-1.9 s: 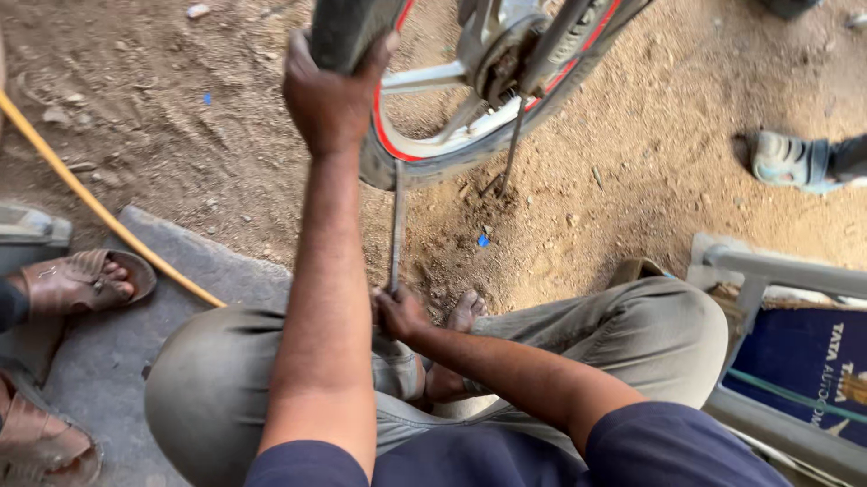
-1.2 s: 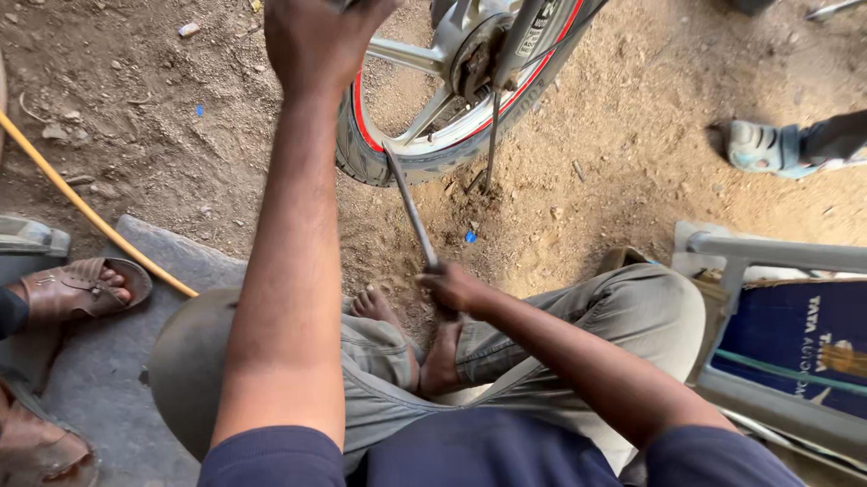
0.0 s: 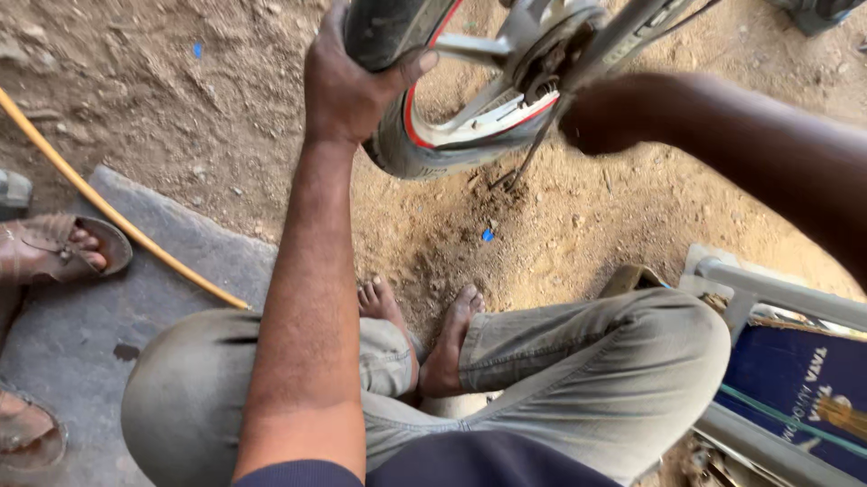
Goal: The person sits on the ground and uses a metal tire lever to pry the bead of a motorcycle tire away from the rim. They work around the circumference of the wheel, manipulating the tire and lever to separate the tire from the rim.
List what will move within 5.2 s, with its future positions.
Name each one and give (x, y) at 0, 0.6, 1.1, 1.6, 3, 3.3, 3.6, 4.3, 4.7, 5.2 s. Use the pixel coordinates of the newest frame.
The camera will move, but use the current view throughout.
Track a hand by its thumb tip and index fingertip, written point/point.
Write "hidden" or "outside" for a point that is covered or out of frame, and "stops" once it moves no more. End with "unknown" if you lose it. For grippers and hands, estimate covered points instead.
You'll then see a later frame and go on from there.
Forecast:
metal tire lever: (508, 133) (399, 230) (381, 239) (379, 213) (470, 103) (510, 186) (450, 230) (376, 218) (389, 222) (417, 165)
motorcycle wheel with red-striped rim and tire: (508, 54) (512, 64) (496, 61) (502, 37) (491, 47) (498, 57) (503, 51) (500, 58) (503, 69) (519, 61)
left hand: (429, 60)/(375, 3) (435, 66)/(391, 18) (437, 19)/outside (399, 31)/(334, 22) (430, 46)/(358, 30) (409, 53)/(350, 38) (409, 53)/(349, 35) outside (455, 3)/outside (439, 12)/outside
right hand: (560, 137)/(566, 120) (365, 310)/(370, 309) (366, 304)/(372, 304) (379, 281)/(385, 283) (519, 87)/(544, 65) (559, 226)/(556, 222) (455, 289)/(462, 288) (357, 282)/(366, 269) (384, 284)/(388, 286) (437, 201)/(432, 201)

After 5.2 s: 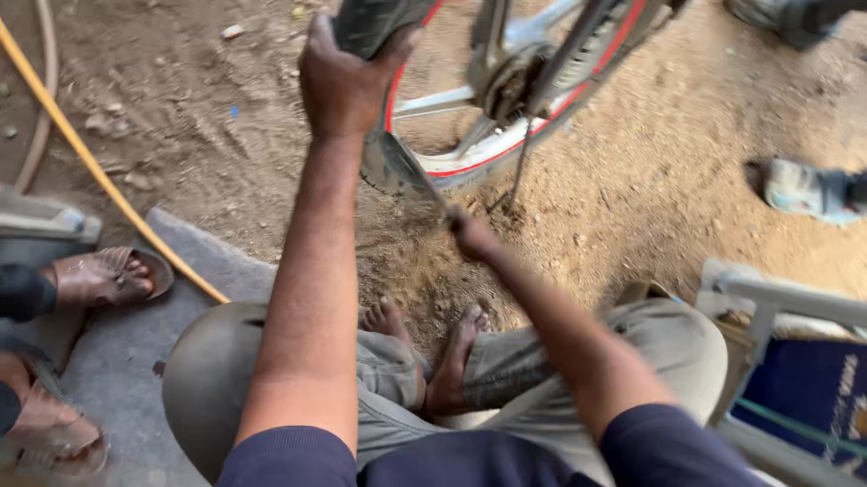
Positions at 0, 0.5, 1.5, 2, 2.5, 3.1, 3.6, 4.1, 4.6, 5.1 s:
metal tire lever: (427, 187) (516, 167) (499, 157) (455, 248) (414, 255) (384, 244) (388, 245) (373, 226) (486, 275) (493, 235)
motorcycle wheel with red-striped rim and tire: (490, 74) (479, 78) (464, 70) (470, 74) (470, 80) (470, 80) (472, 78) (480, 68) (482, 73) (479, 67)
left hand: (414, 39)/(345, 25) (401, 68)/(346, 62) (408, 74)/(349, 61) (403, 71)/(340, 40) (401, 79)/(343, 47) (396, 76)/(341, 41) (393, 80)/(342, 57) (391, 100)/(342, 81) (398, 105)/(349, 79) (401, 92)/(349, 71)
right hand: (447, 218)/(443, 219) (548, 181)/(578, 189) (541, 159)/(547, 151) (461, 307)/(466, 308) (377, 318)/(374, 329) (316, 301)/(309, 322) (319, 288)/(305, 309) (321, 219)/(292, 232) (477, 295)/(475, 305) (516, 288)/(523, 287)

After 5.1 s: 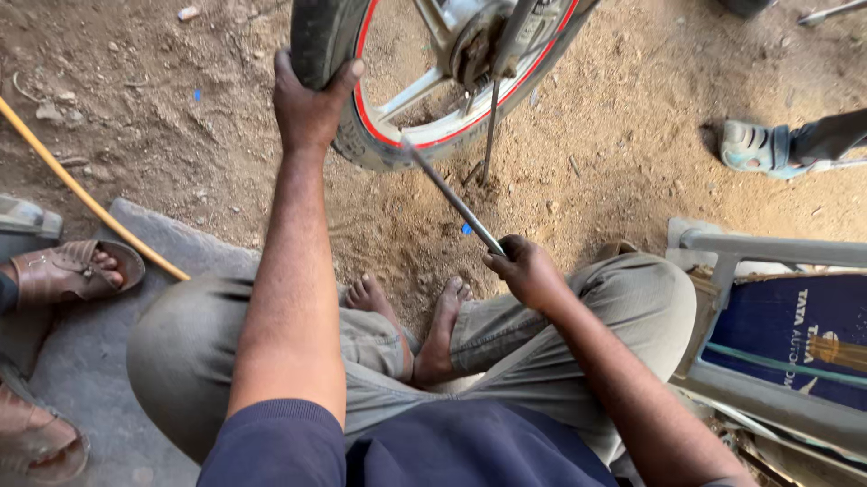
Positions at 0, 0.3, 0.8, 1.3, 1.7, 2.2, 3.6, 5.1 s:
metal tire lever: (461, 207) (470, 191) (473, 145) (441, 104) (428, 101) (453, 187) (353, 215) (542, 201)
motorcycle wheel with red-striped rim and tire: (433, 43) (437, 51) (439, 52) (437, 53) (417, 62) (413, 62) (447, 51) (468, 73)
left hand: (360, 70)/(309, 54) (361, 82)/(314, 69) (361, 86)/(315, 77) (365, 85)/(315, 70) (362, 85)/(314, 71) (353, 60)/(297, 51) (373, 96)/(314, 71) (469, 175)/(402, 141)
right hand: (486, 255)/(493, 255) (503, 217)/(511, 210) (505, 151)/(518, 150) (461, 67)/(475, 56) (433, 50)/(451, 51) (480, 199)/(503, 216) (313, 241)/(300, 252) (541, 199)/(531, 204)

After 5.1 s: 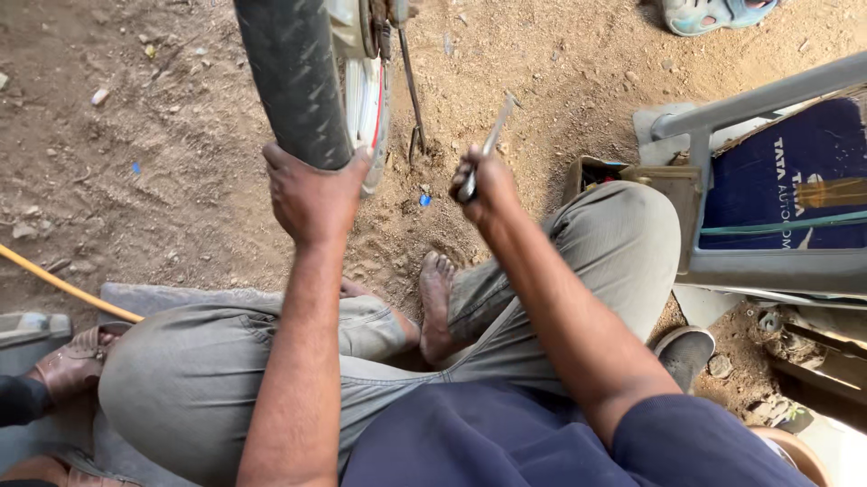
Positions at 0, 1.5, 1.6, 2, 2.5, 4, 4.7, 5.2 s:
metal tire lever: (489, 146) (500, 119) stops
motorcycle wheel with red-striped rim and tire: (332, 47) (320, 58) (320, 54) (323, 30) (323, 30) (323, 30) (331, 99) (306, 88)
dark metal rod with looped end: (410, 92) (407, 130) (409, 133) (455, 120) stops
left hand: (365, 156)/(284, 146) (348, 172)/(271, 157) (348, 172)/(270, 158) (429, 234)/(395, 216) (530, 149)/(503, 118) (444, 188)/(446, 196) (379, 231)/(359, 240) (310, 134)/(309, 134)
right hand: (474, 149)/(466, 157) (395, 128)/(400, 138) (396, 131)/(402, 141) (456, 49)/(470, 53) outside (443, 172)/(444, 167) (390, 140)/(389, 137) (339, 118)/(340, 119)

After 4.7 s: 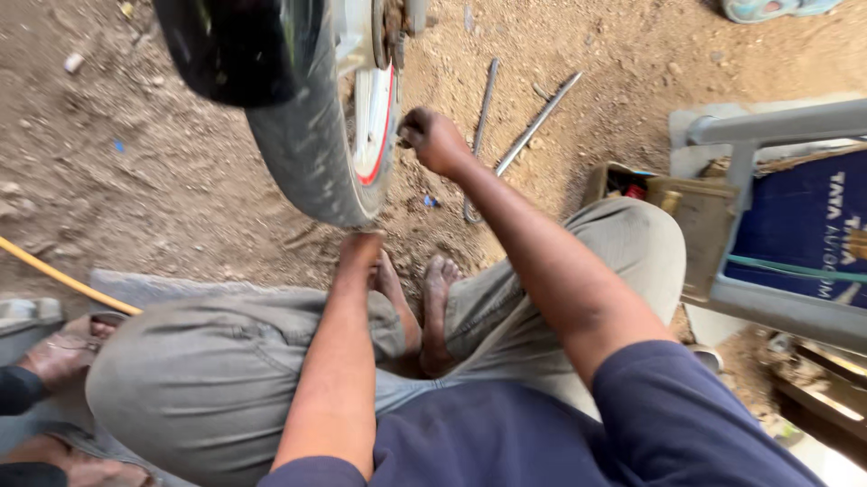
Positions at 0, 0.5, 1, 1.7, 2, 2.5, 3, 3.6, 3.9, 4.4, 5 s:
motorcycle wheel with red-striped rim and tire: (339, 88) (308, 83) (316, 85) (305, 84) (300, 81) (298, 79) (302, 79) (303, 83) (299, 81) (287, 82) (287, 82)
left hand: (397, 223)/(378, 232) (315, 134)/(316, 132) (329, 128)/(335, 122) (324, 116)/(334, 121) (326, 123)/(333, 124) (313, 124)/(328, 126) (314, 124)/(330, 124) (320, 129)/(332, 123) (326, 131)/(329, 123) (332, 131)/(331, 124) (335, 125)/(332, 123)
right hand: (404, 132)/(404, 127) (348, 110)/(349, 110) (341, 124)/(342, 126) (341, 137)/(342, 127) (338, 134)/(344, 121) (340, 135)/(342, 124) (345, 135)/(340, 130) (344, 136)/(341, 127) (347, 136)/(344, 127) (349, 129)/(346, 119) (339, 120)/(360, 116)

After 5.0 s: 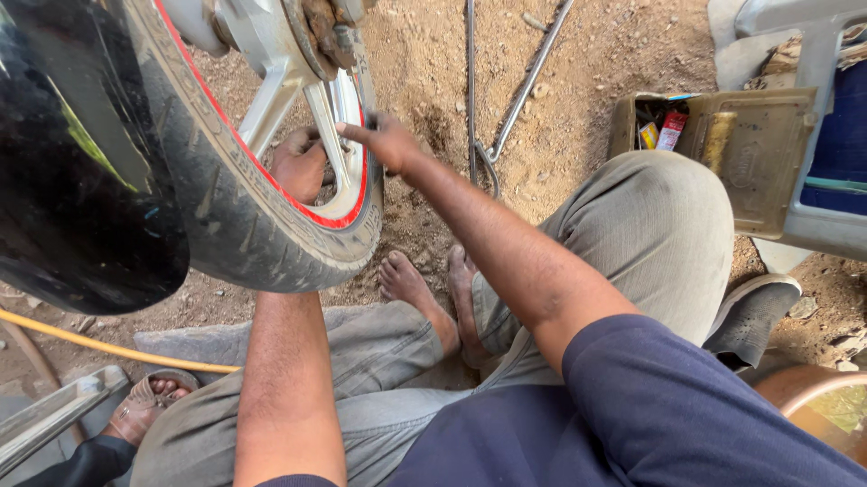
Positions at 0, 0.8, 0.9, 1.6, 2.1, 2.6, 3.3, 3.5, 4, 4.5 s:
motorcycle wheel with red-striped rim and tire: (274, 100) (293, 107) (297, 107) (321, 123) (323, 116) (327, 115) (323, 111) (308, 98) (300, 91) (275, 95)
left hand: (332, 136)/(331, 132) (342, 139)/(342, 132) (344, 142)/(344, 135) (329, 177)/(333, 173) (342, 154)/(346, 147) (340, 153)/(343, 145) (337, 156)/(337, 145) (334, 139)/(337, 128) (350, 136)/(336, 132) (344, 140)/(336, 132)
right hand: (337, 129)/(360, 116) (348, 129)/(364, 147) (351, 130)/(365, 150) (354, 151)/(379, 172) (358, 129)/(385, 147) (359, 131)/(382, 154) (359, 120)/(357, 149) (379, 120)/(385, 141) (374, 135)/(374, 128) (374, 113)/(370, 109)

